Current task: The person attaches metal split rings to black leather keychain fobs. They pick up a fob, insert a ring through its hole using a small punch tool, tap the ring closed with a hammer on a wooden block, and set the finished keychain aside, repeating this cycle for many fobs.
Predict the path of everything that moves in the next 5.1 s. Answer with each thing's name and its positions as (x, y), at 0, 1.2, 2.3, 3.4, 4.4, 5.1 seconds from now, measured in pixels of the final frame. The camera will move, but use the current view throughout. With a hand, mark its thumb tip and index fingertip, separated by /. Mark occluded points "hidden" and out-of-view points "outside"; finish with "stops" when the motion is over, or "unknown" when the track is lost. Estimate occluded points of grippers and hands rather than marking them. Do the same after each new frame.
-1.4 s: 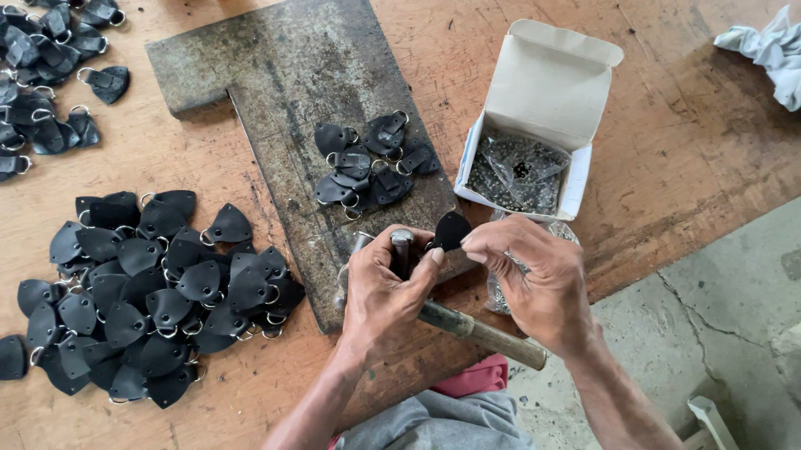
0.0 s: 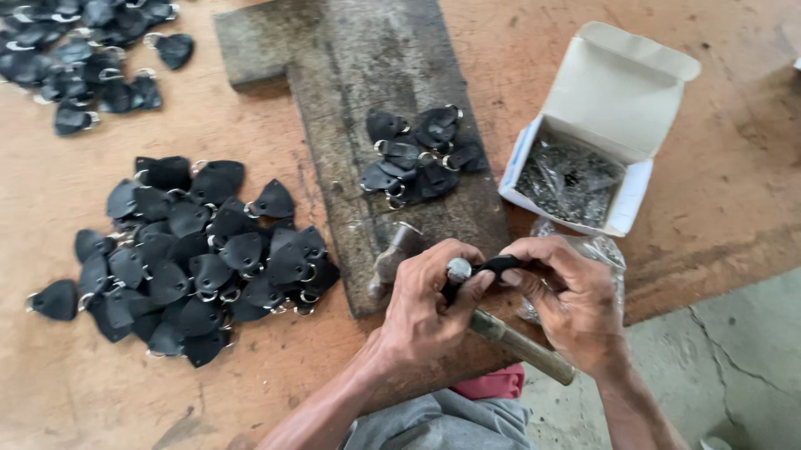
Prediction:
ball-peen hammer with wooden handle: (482, 324) (482, 324) (482, 324) (513, 250) (511, 276) (462, 279)
steel punch tool: (456, 278) (337, 301) (352, 269) (406, 258) (364, 242) (326, 263)
black leather fob with metal ring: (498, 265) (392, 264) (406, 281) hidden (400, 269) (328, 293)
left hand: (487, 273)/(476, 264) (370, 294)/(369, 284) (374, 285)/(370, 263) (400, 277)/(399, 249) (379, 257)/(375, 249) (362, 297)/(321, 266)
right hand: (509, 275)/(511, 255) (407, 256)/(400, 233) (408, 305)/(395, 255) (506, 248)/(516, 228) (520, 293)/(521, 264) (466, 296)/(454, 251)

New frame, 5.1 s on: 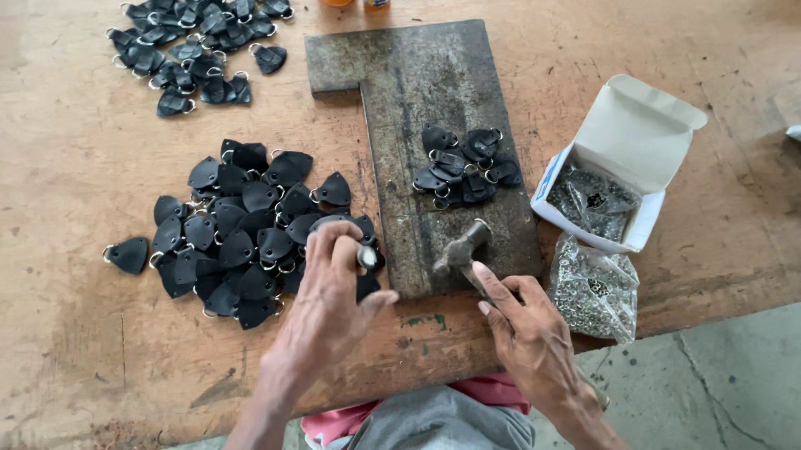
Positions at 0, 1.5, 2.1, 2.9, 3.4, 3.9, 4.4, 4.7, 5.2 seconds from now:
ball-peen hammer with wooden handle: (488, 288) (516, 322) stops
steel punch tool: (367, 259) (491, 318) (509, 310) (487, 286) (477, 267) (481, 259) (487, 248) stops
black leather fob with metal ring: (438, 139) (547, 319) (555, 309) (540, 281) (527, 258) (530, 246) (534, 234) (535, 233) (534, 228)
left hand: (395, 294)/(363, 260) (484, 318)/(520, 304) (527, 327)/(540, 289) (504, 296)/(513, 278) (503, 275)/(502, 261) (504, 266)/(503, 255) (513, 255)/(510, 242) stops
right hand: (485, 310)/(478, 265) (583, 299)/(585, 293) (553, 329)/(540, 300) (573, 269)/(585, 272) (577, 229)/(577, 223) (579, 216)/(581, 217) (576, 210)/(577, 208) (580, 200)/(580, 203) (538, 258)/(528, 243)

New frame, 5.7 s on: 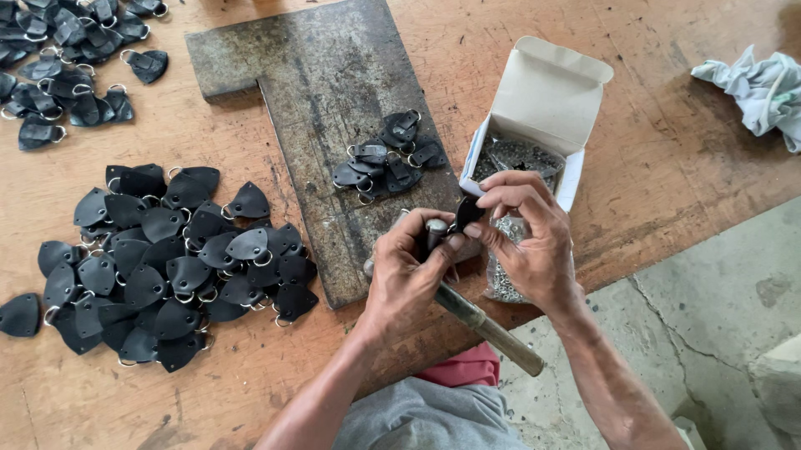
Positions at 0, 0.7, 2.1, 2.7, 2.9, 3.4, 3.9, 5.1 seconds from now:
ball-peen hammer with wooden handle: (456, 304) (440, 279) (502, 285) (469, 260) (467, 252) (690, 315) (483, 252) (460, 279)
steel punch tool: (434, 234) (334, 300) (328, 275) (373, 265) (379, 259) (393, 250) (352, 244) (422, 137)
black leather fob with metal ring: (467, 212) (377, 272) (384, 276) hidden hidden hidden (382, 263) (382, 263)
left hand: (460, 239)/(456, 225) (367, 290)/(363, 285) (348, 288)/(344, 263) (378, 276)/(372, 250) (378, 274)/(376, 248) (387, 265)/(383, 244) (369, 256)/(363, 254) (402, 126)/(441, 102)
right hand: (467, 227)/(480, 204) (428, 285)/(428, 248) (380, 306)/(370, 260) (454, 280)/(475, 228) (463, 265)/(473, 229) (727, 302)/(677, 249) (489, 278)/(481, 239) (430, 360)/(413, 341)

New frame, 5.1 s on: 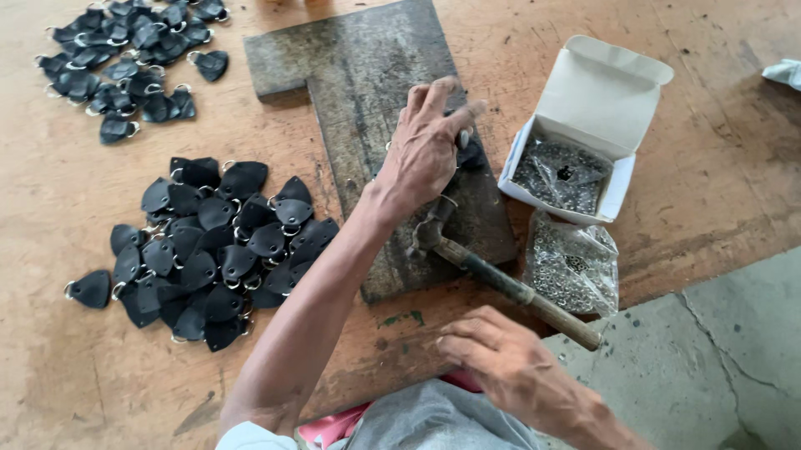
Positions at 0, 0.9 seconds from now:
steel punch tool: (462, 139) (397, 166)
left hand: (442, 127)/(483, 103) (374, 173)/(395, 158)
right hand: (460, 362)/(444, 343) (470, 159)/(459, 150)

